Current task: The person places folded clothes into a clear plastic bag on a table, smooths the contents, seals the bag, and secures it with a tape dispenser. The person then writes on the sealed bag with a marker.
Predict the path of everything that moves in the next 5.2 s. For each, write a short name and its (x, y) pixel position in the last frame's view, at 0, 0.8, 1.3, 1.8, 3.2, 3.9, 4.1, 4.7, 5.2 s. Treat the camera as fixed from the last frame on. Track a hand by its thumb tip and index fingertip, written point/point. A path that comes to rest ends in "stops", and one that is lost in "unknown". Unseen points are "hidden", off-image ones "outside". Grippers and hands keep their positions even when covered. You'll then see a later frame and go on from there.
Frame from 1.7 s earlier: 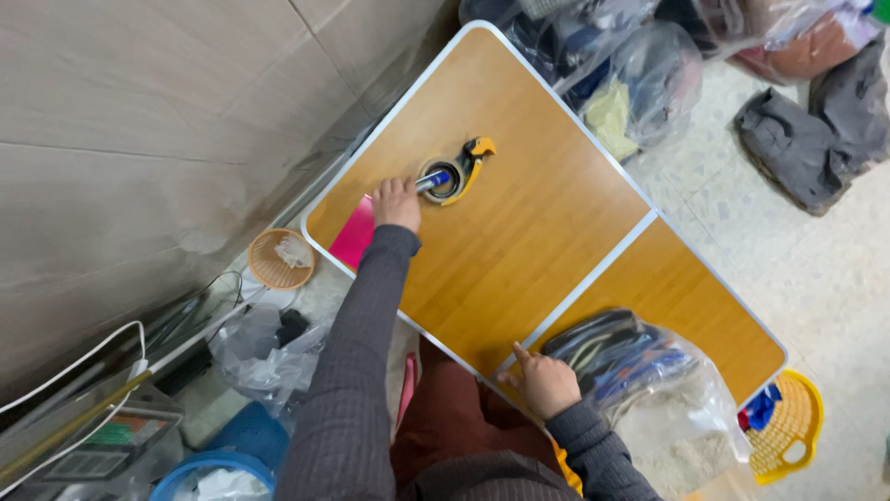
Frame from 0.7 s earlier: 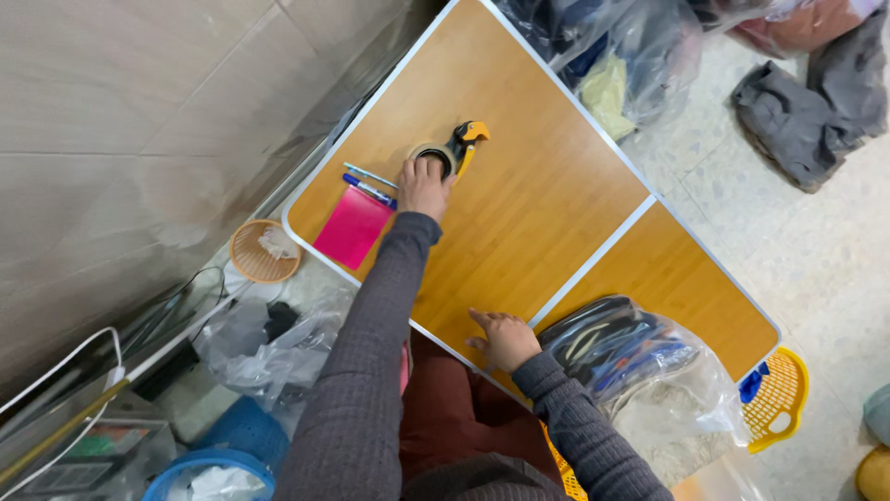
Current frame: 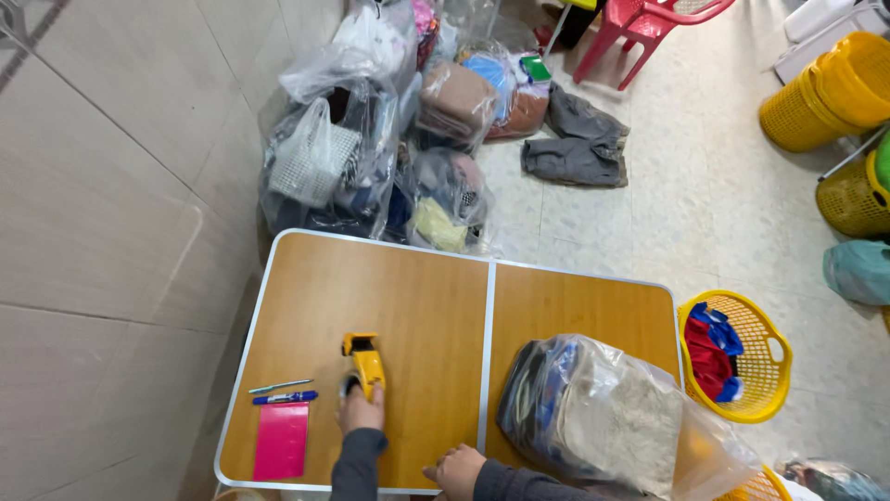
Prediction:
yellow tape dispenser: (363, 369) (421, 482) outside (403, 461) (382, 468) stops
clear plastic bag of folded clothes: (605, 413) (605, 413) (579, 464) (563, 461) (563, 465) (564, 467) (564, 463) (557, 458) (556, 457)
left hand: (379, 380)/(360, 384) outside/(431, 500) outside (430, 484)/(409, 487) outside/(552, 488) outside outside (546, 490)/(551, 481) (555, 485)/(555, 459)
right hand: outside/(429, 471) outside (596, 442)/(611, 409) outside/(573, 458) (597, 448)/(597, 407) outside/(585, 433) outside/(584, 434) (561, 491)/(576, 432) (557, 492)/(572, 435)

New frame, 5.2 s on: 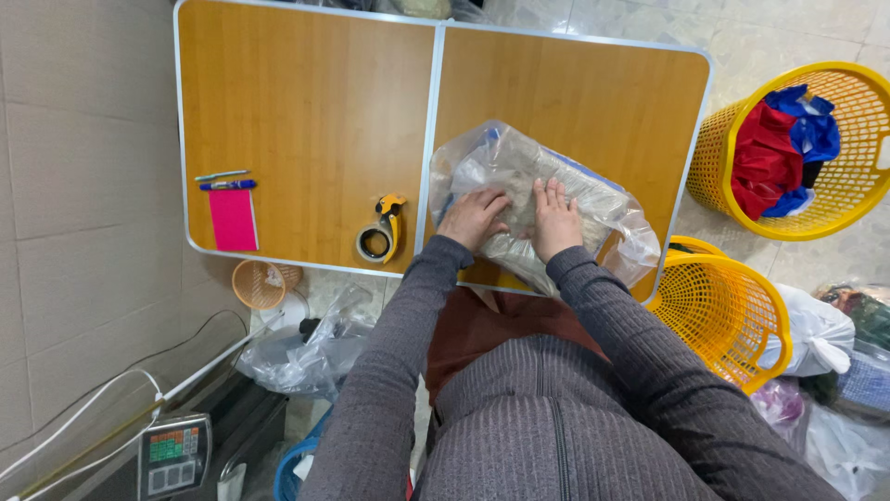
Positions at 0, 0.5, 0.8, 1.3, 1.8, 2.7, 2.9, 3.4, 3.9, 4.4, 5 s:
clear plastic bag of folded clothes: (535, 209) (536, 217) (533, 209) (526, 210) (530, 205) (536, 200) (540, 195) (536, 200) (540, 204) (543, 205) (553, 205)
left hand: (506, 230)/(507, 205) (508, 261)/(530, 235) (524, 250)/(532, 213) (525, 249)/(531, 209) (530, 245)/(535, 205) (537, 227)/(557, 181) (546, 203)/(556, 159) (537, 209)/(541, 175) (564, 246)/(585, 237) (618, 267)/(607, 248) (640, 258)/(606, 212)
right hand: (521, 238)/(541, 183) (540, 220)/(537, 191) (538, 221)/(541, 194) (547, 210)/(542, 193) (549, 213)/(541, 189) (556, 186)/(554, 174) (553, 208)/(550, 196) (526, 252)/(542, 200) (536, 242)/(543, 207) (538, 231)/(543, 203) (543, 237)/(545, 204)

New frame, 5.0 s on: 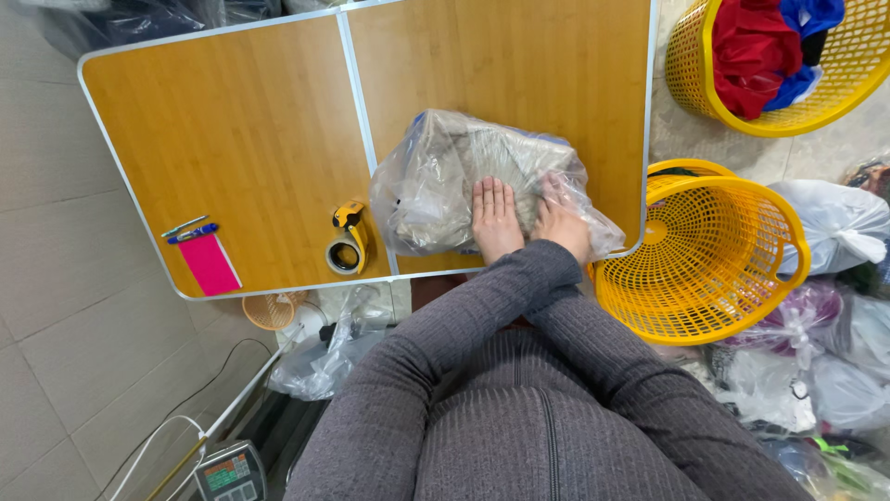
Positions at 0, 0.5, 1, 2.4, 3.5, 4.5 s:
left hand: (583, 224)/(542, 180) (577, 217)/(567, 182) (597, 212)/(574, 168) (579, 207)/(571, 167) (515, 242)/(525, 231) (453, 241)/(464, 222)
right hand: (488, 218)/(482, 183) (484, 219)/(479, 184) (484, 218)/(476, 182) (482, 220)/(473, 185) (473, 228)/(467, 188) (484, 220)/(477, 194)

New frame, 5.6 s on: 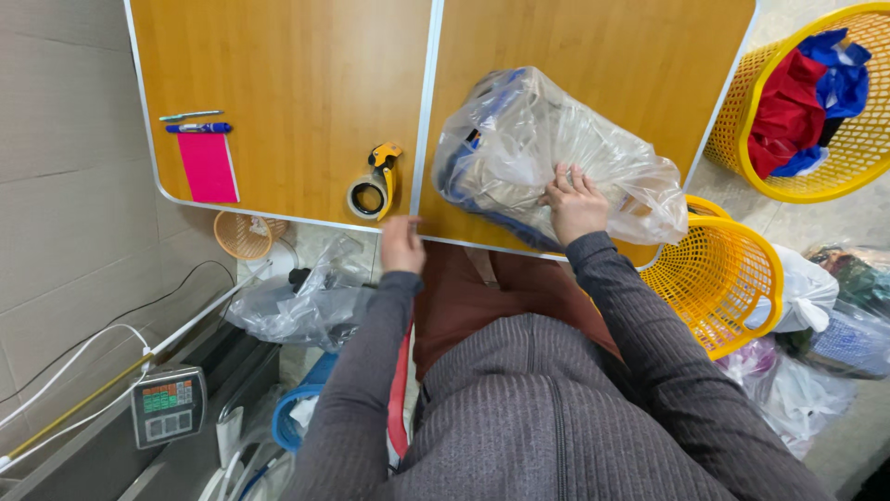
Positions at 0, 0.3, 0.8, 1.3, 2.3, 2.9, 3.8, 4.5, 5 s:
yellow tape dispenser: (374, 184) (378, 173) (415, 217) (590, 140) (558, 211) (574, 153) (583, 164) (580, 173) (565, 195)
left hand: (413, 230)/(418, 219) (407, 197)/(380, 196) (410, 253)/(400, 234) (603, 150)/(583, 169) (567, 227)/(549, 230) (574, 153)/(571, 171) (591, 182)/(570, 193) (590, 187)/(560, 200) (563, 210)/(552, 220)
right hand: (551, 197)/(554, 191) (561, 201)/(552, 199) (555, 201)/(555, 189) (559, 211)/(564, 196) (579, 193)/(578, 183) (578, 205)/(586, 176) (571, 213)/(579, 187) (578, 210)/(590, 183) (576, 215)/(598, 177)

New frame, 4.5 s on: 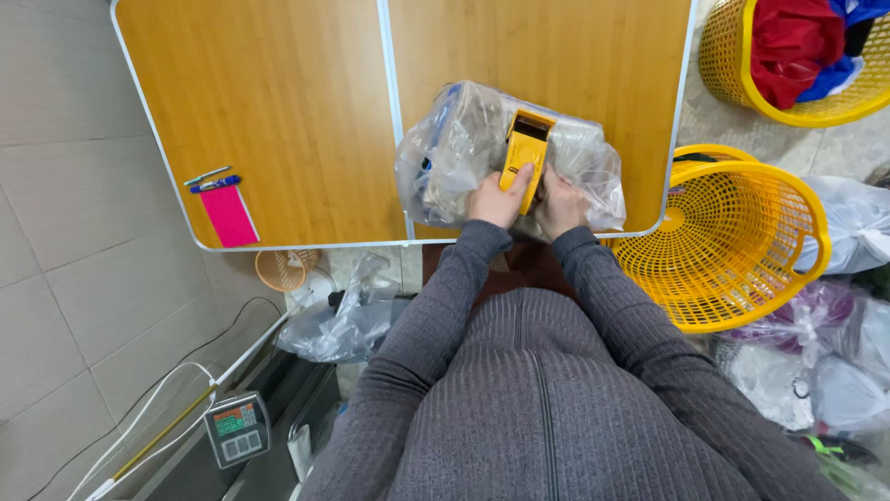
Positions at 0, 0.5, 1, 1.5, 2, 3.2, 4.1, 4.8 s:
yellow tape dispenser: (523, 157) (508, 183) (502, 213) (537, 128) (552, 104) (539, 145) (552, 129) (539, 144)
clear plastic bag of folded clothes: (505, 159) (505, 154) (495, 172) (516, 170) (516, 170) (516, 170) (527, 172) (517, 159)
left hand: (528, 169)/(510, 188) (502, 198)/(501, 209) (488, 243)/(491, 242) (533, 180)/(531, 175) (562, 104)/(541, 134) (531, 167)/(532, 171) (552, 150)/(548, 155) (537, 165)/(529, 169)
right hand: (537, 193)/(541, 165) (529, 198)/(539, 158) (552, 126)/(531, 152) (554, 19)/(569, 27) (552, 74)/(550, 84) (595, 91)/(613, 92) (511, 260)/(515, 252) (543, 169)/(546, 157)

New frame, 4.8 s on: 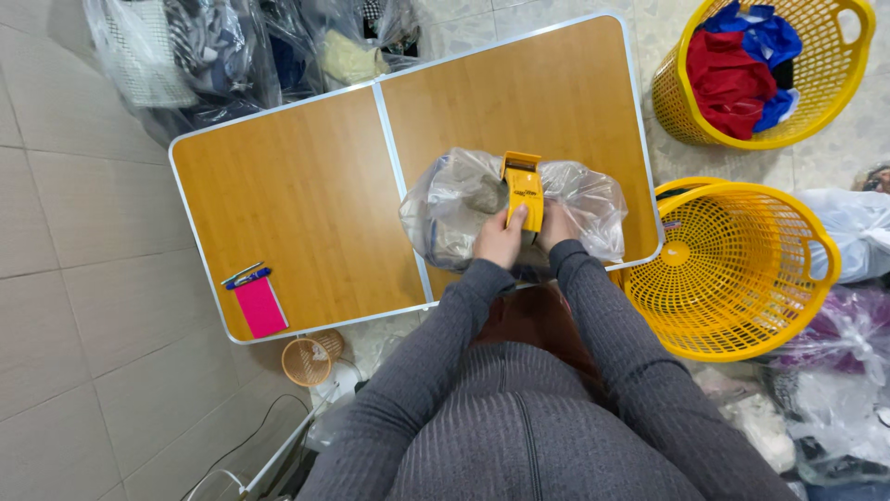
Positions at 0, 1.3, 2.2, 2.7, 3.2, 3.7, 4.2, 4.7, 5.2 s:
yellow tape dispenser: (523, 192) (491, 318) (482, 311) (484, 324) (474, 350) (452, 351) (395, 344) (330, 268) (315, 255)
left hand: (524, 208)/(519, 215) (499, 353)/(485, 343) (487, 331)/(480, 334) (487, 345)/(479, 348) (485, 365)/(471, 367) (492, 350)/(475, 359) (414, 342)/(405, 361) (357, 279)/(348, 288) (357, 230)/(338, 227)
right hand: (533, 217)/(533, 206) (520, 229)/(518, 224) (506, 258)/(498, 271) (502, 248)/(501, 258) (492, 284)/(494, 285) (487, 278)/(486, 278) (479, 278)/(487, 284) (479, 278)/(483, 293) (529, 246)/(530, 229)

